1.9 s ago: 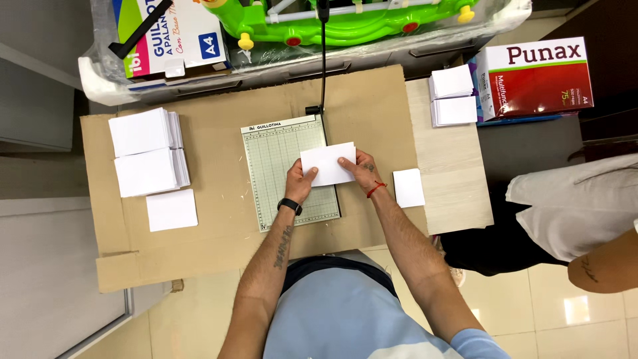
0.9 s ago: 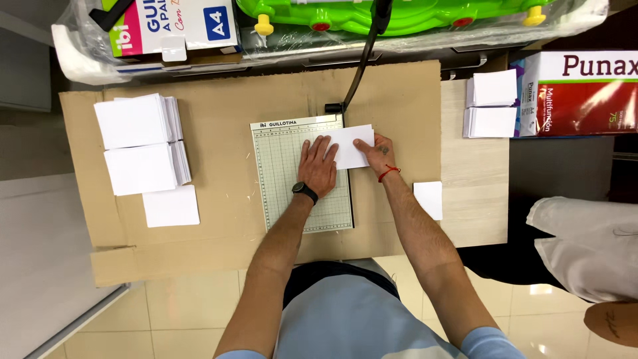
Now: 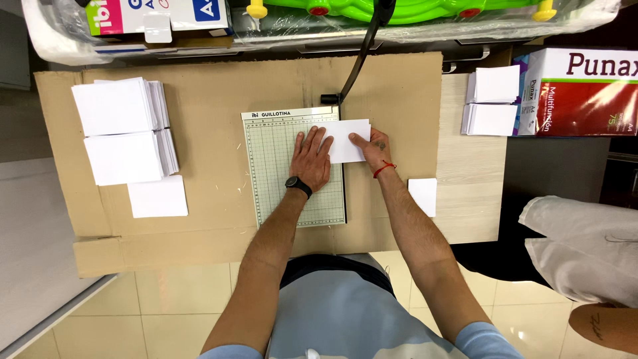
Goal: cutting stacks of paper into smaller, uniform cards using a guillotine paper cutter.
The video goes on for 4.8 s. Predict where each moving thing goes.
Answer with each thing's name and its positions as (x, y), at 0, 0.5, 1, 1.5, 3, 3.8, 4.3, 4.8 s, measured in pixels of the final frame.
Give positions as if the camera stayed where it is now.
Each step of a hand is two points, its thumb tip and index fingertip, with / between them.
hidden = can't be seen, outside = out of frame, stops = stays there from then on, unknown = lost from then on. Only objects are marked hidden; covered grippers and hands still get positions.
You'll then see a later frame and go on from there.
guillotine blade arm with black handle: (366, 45) (366, 45) (366, 45) (366, 45) (341, 176) (354, 106) (351, 88) (351, 88)
small stack of white paper: (342, 142) (342, 142) (342, 143) (341, 144) (322, 139) (321, 143) (323, 147) (318, 154)
left hand: (330, 154)/(333, 137) (333, 154)/(333, 137) (333, 155)/(335, 135) (332, 154)/(333, 133) (332, 154)/(335, 131) (333, 158)/(335, 133) (320, 162)/(320, 136) (338, 167)/(332, 140)
right hand: (343, 133)/(350, 133) (343, 134)/(349, 132) (344, 134)/(349, 134) (359, 166)/(357, 168) (340, 234)/(345, 238) (380, 100)/(366, 102) (366, 106)/(364, 119) (358, 147)/(361, 147)

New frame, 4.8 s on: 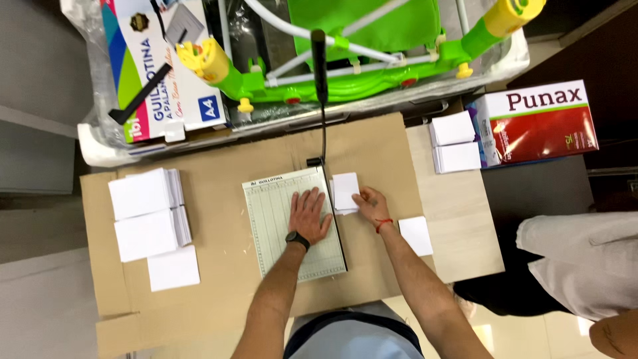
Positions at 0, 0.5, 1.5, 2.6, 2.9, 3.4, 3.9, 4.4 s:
small stack of white paper: (313, 202) (335, 191) (327, 259) (301, 244) (307, 243) (409, 233) (412, 223) (412, 223)
left hand: (334, 213)/(325, 190) (344, 205)/(348, 179) (315, 259)/(318, 254) (295, 247)/(299, 236) (295, 243)/(299, 235) (345, 250)/(344, 242) (346, 260)/(345, 254) (340, 271)/(339, 264)
right hand: (351, 194)/(354, 194) (371, 268)/(370, 273) (344, 260)/(338, 254) (308, 250)/(305, 239) (318, 246)/(318, 246) (406, 247)/(406, 250) (404, 285)/(402, 292) (379, 293)/(384, 300)

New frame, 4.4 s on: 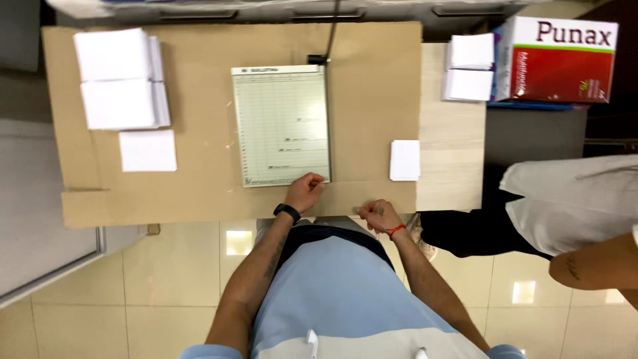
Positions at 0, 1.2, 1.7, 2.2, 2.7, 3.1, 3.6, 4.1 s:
small stack of white paper: hidden (158, 141) (151, 142) (158, 139) (155, 137) (152, 137) (121, 138) (240, 174)
left hand: (323, 184)/(324, 179) (176, 243)/(181, 243) (172, 241)/(177, 241) (171, 244)/(176, 243) (169, 244)/(176, 243) (166, 244)/(172, 243) (164, 237)/(172, 235) (234, 174)/(238, 167)
right hand: (358, 210)/(361, 218) (180, 164)/(168, 147) (177, 166)/(160, 148) (176, 158)/(172, 146) (170, 163)/(163, 142) (166, 161)/(160, 140) (140, 141)/(137, 140) (252, 173)/(253, 170)

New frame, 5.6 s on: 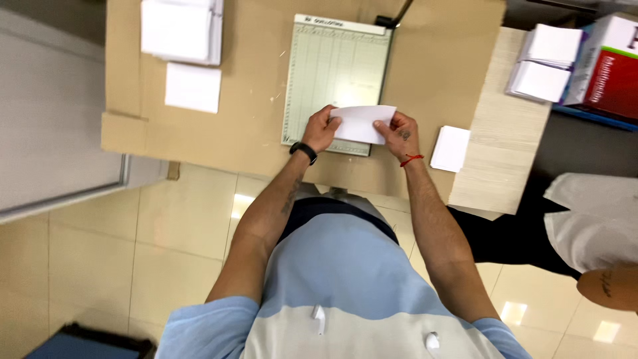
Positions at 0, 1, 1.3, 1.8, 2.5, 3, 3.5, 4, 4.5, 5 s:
guillotine blade arm with black handle: (404, 10) (404, 10) (404, 10) (404, 10) (404, 10) (404, 10) (404, 10) (410, 57) (370, 118) (404, 76)
small stack of white paper: (361, 124) (388, 79) (388, 72) (388, 72) (387, 71) (387, 75) (389, 68) (382, 67) (369, 70) (366, 65)
left hand: (338, 119)/(341, 113) (350, 83)/(347, 70) (374, 82)/(381, 63) (373, 84)/(378, 64) (375, 83)/(379, 63) (377, 86)/(384, 64) (382, 81)/(388, 60) (378, 84)/(383, 60) (373, 85)/(379, 61) (374, 80)/(380, 55)
right hand: (373, 121)/(376, 118) (400, 72)/(400, 77) (396, 66)/(398, 71) (395, 64)/(396, 70) (394, 62)/(395, 68) (399, 86)/(398, 92) outside (417, 58)/(430, 66) (351, 184)/(368, 182) (401, 98)/(423, 84)

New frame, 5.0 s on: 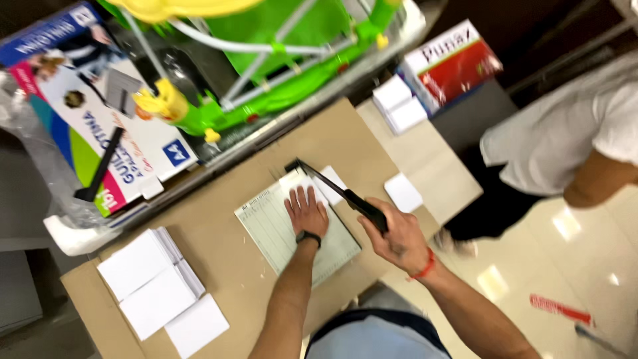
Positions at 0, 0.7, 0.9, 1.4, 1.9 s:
guillotine blade arm with black handle: (344, 194) (295, 116) stops
right hand: (361, 218)/(365, 199) (312, 108)/(314, 120) (334, 185)/(334, 191) (346, 195)/(346, 195) (388, 247)/(390, 250)

